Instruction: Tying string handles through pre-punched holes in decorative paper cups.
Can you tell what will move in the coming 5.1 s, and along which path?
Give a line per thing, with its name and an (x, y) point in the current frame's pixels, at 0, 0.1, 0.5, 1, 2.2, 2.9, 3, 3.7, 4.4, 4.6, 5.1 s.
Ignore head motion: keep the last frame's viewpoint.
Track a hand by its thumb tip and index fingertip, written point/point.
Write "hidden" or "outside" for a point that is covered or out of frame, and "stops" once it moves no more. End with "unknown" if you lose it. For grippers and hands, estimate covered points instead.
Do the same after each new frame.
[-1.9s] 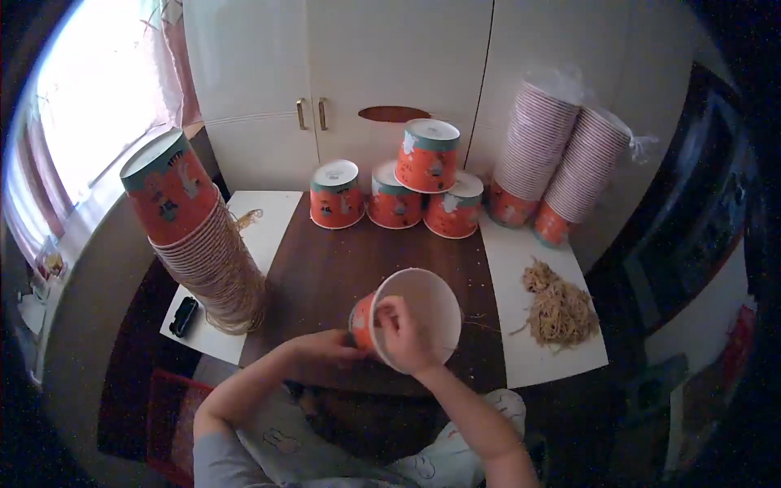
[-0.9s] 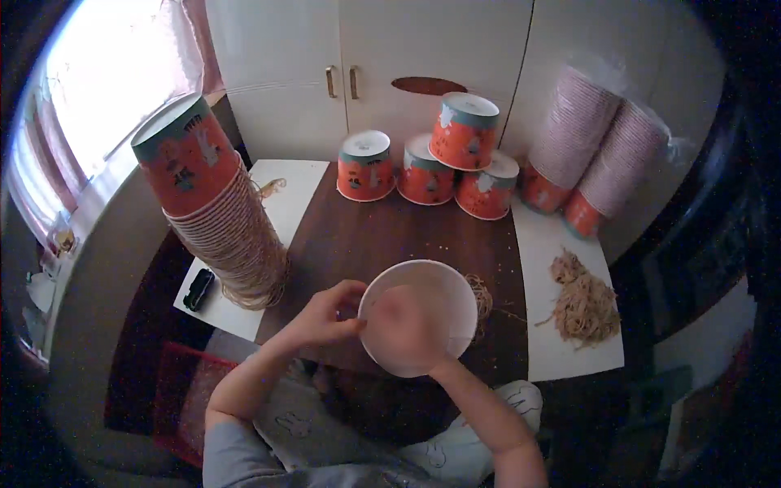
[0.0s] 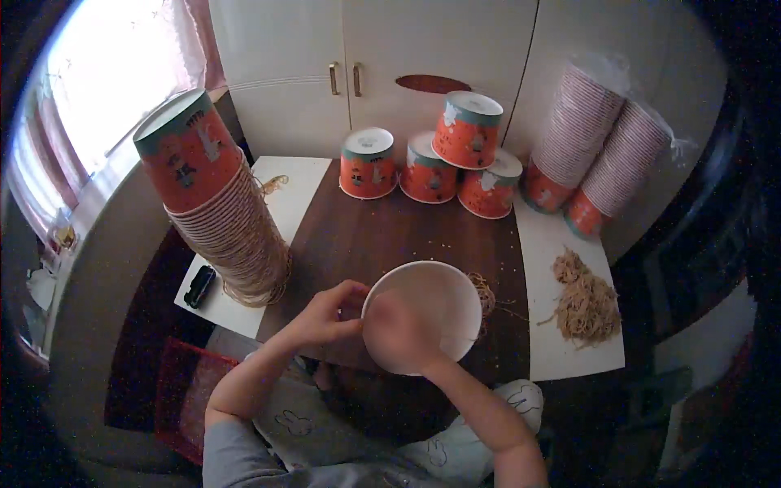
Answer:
orange and teal paper cup: (421, 318) (421, 318) (422, 319) (423, 312) (388, 294) (389, 295) (393, 294) stops
piece of twine: (454, 338) (454, 338) (457, 337) hidden (351, 300) (347, 299) (348, 299) (363, 286) (358, 292) (356, 294) (351, 287)
left hand: (367, 324)/(369, 292) (367, 324)/(369, 292) (366, 326)/(369, 294) (360, 322)/(360, 311) (298, 262)/(296, 268) (317, 270)/(320, 266) (324, 271)/(327, 266) (358, 291)/(361, 285) (350, 288)/(354, 291) (349, 290)/(351, 289) (347, 291)/(343, 284)
right hand: (374, 315)/(379, 305) (374, 315)/(379, 305) (376, 315)/(379, 305) (377, 315)/(377, 303) (420, 310)/(423, 296) (396, 310)/(386, 290) (385, 310)/(377, 291) (362, 282)/(366, 275) (366, 302)/(372, 295) (347, 320)/(352, 314) (353, 295)/(357, 280)

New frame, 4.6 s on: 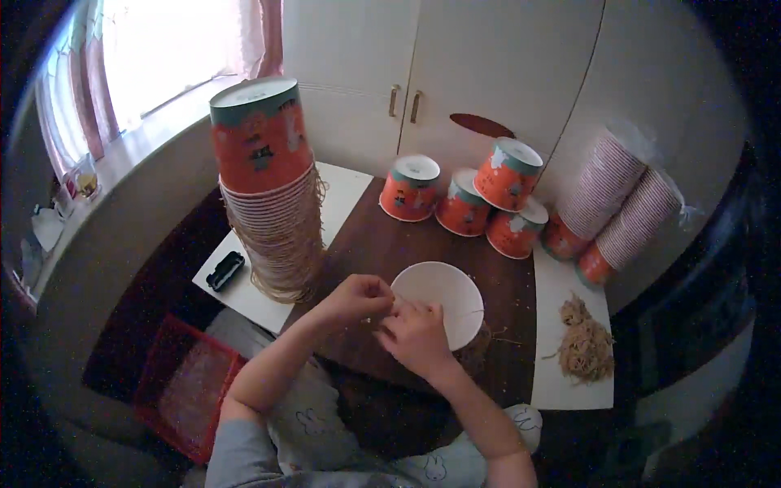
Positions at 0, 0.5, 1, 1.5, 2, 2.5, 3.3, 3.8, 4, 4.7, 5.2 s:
left hand: (389, 300)/(390, 300) (387, 301)/(382, 294) (377, 311)/(376, 305) (376, 311)/(376, 304) (376, 308)/(381, 300) (384, 305)/(384, 297) stops
right hand: (384, 328)/(390, 323) (392, 306)/(398, 292) (394, 302)/(405, 290) (394, 302)/(405, 291) (392, 303)/(402, 290) (392, 303)/(402, 290) (393, 311)/(398, 305) (389, 311)/(396, 304) (393, 307)/(399, 303) (404, 309)/(407, 308) (408, 306)/(411, 306)

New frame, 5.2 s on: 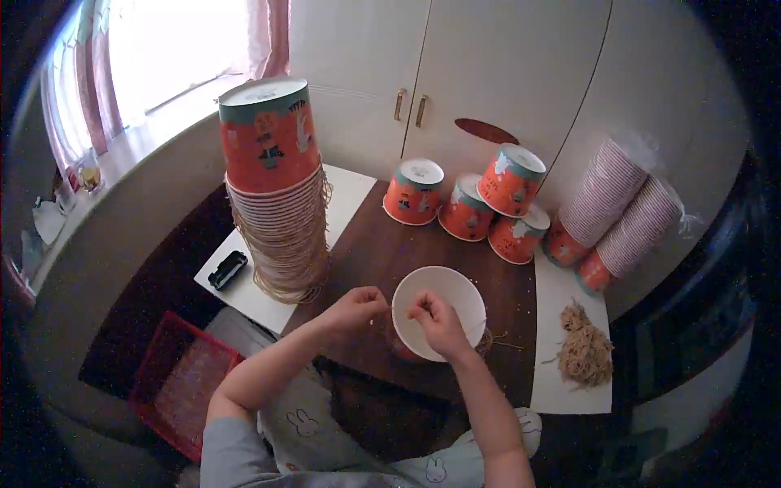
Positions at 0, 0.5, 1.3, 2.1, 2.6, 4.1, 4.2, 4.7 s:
orange and teal paper cup: (437, 315) (437, 315) (437, 315) (437, 315) (433, 326) (448, 330) stops
piece of twine: (403, 312) (401, 311) (397, 299) (483, 297) (521, 302) (427, 328) (426, 329) (425, 335)
left hand: (387, 306)/(385, 309) (398, 314)/(394, 305) (385, 319)/(383, 312) (383, 293)/(386, 287) (456, 296)/(457, 289) (400, 292)/(406, 294) (399, 292)/(406, 295) (407, 294)/(411, 297)
right hand: (412, 309)/(414, 310) (405, 305)/(407, 304) (399, 296)/(406, 278) (538, 272)/(527, 274) (567, 290)/(559, 280) (422, 325)/(417, 333) stops

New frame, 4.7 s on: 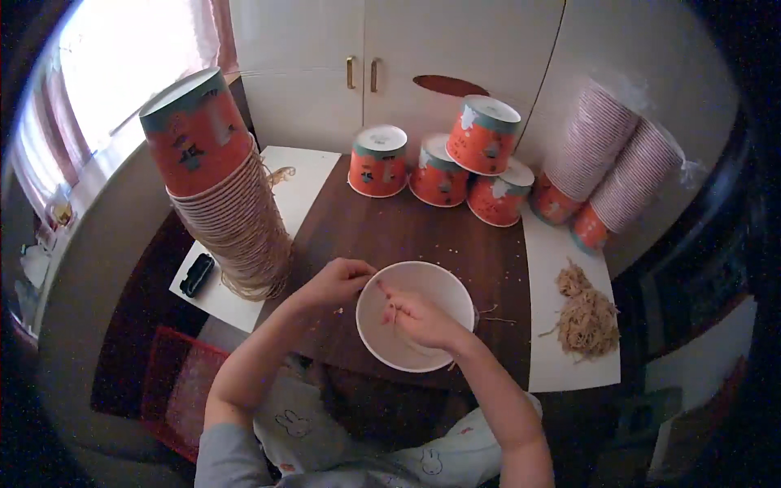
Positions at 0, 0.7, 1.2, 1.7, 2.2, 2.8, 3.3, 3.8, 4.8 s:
piece of twine: (397, 320) (400, 316) (396, 300) (397, 284) (379, 281) (410, 322) (409, 323) (357, 269) (380, 271)
left hand: (371, 277)/(378, 278) (371, 277)/(374, 275) (368, 269)/(360, 265) (375, 295)/(377, 289) (368, 283)/(364, 275) (363, 276)/(375, 273) (367, 283)/(374, 275) (333, 249)/(343, 255) (375, 269)/(377, 273)
right hand: (392, 311)/(384, 319) (393, 312)/(385, 312) (399, 283)/(396, 292) (404, 277)/(401, 278) (381, 284)/(380, 275) (392, 279)/(396, 277) (387, 283)/(391, 280) (395, 288)/(400, 273) (388, 281)/(388, 273)

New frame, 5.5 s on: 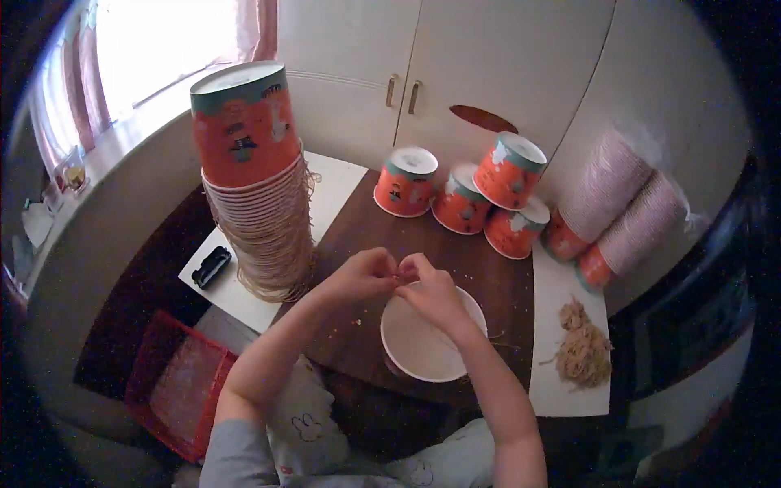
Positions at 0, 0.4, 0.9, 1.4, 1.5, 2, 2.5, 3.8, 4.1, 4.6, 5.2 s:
piece of twine: (399, 278) (396, 282) (397, 282) (400, 280) (400, 279) (397, 284) (398, 284) (404, 286) (407, 285) (406, 275) (435, 296)
right hand: (399, 286)/(408, 268) (401, 283)/(408, 268) (401, 282)/(412, 263) (402, 282)/(413, 264) (402, 282)/(413, 266) (402, 284)/(405, 275) (401, 285)/(405, 278) (404, 299)/(407, 296) (405, 300)/(406, 296) (405, 276)/(412, 267) (412, 264)/(426, 257)

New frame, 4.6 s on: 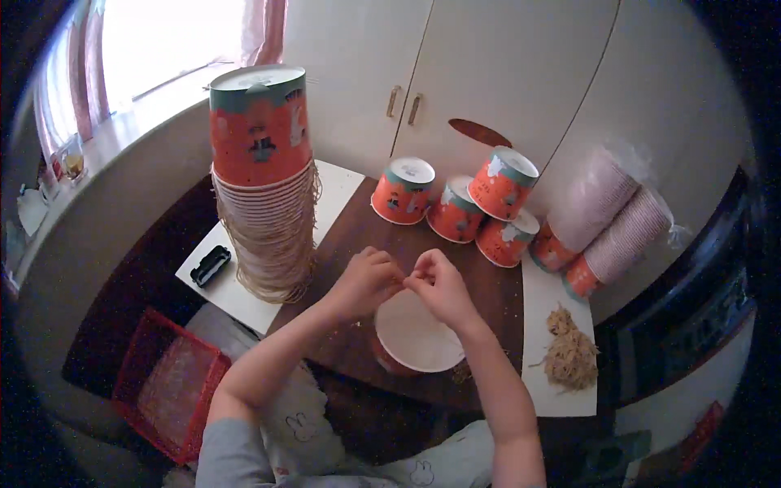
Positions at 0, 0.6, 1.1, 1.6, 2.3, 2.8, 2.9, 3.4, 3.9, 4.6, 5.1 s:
orange and teal paper cup: (421, 327) (420, 323) (431, 318) (438, 220) (282, 22) (230, 103) (220, 126) (217, 95) (221, 45) (257, 118) (253, 123)
piece of twine: (406, 279) (433, 299) (409, 291) (388, 320) (277, 152) (252, 191) hidden hidden hidden hidden hidden
left hand: (396, 289)/(395, 280) (390, 292)/(384, 287) (391, 291)/(386, 283) (360, 253)/(360, 248) (208, 86)/(202, 93) (214, 139)/(208, 126) (220, 160)/(215, 131) (204, 161)/(195, 116) (195, 156)/(98, 70) (257, 80)/(250, 76) (246, 95)/(236, 92)
right hand: (405, 280)/(412, 272) (415, 268)/(429, 261) (416, 284)/(426, 279) (407, 347)/(403, 341) (335, 230)/(326, 215) (278, 231)/(272, 205) (275, 219)/(271, 189) (237, 166)/(228, 150) (220, 148)/(213, 137) (248, 267)/(244, 232) (290, 339)/(278, 314)

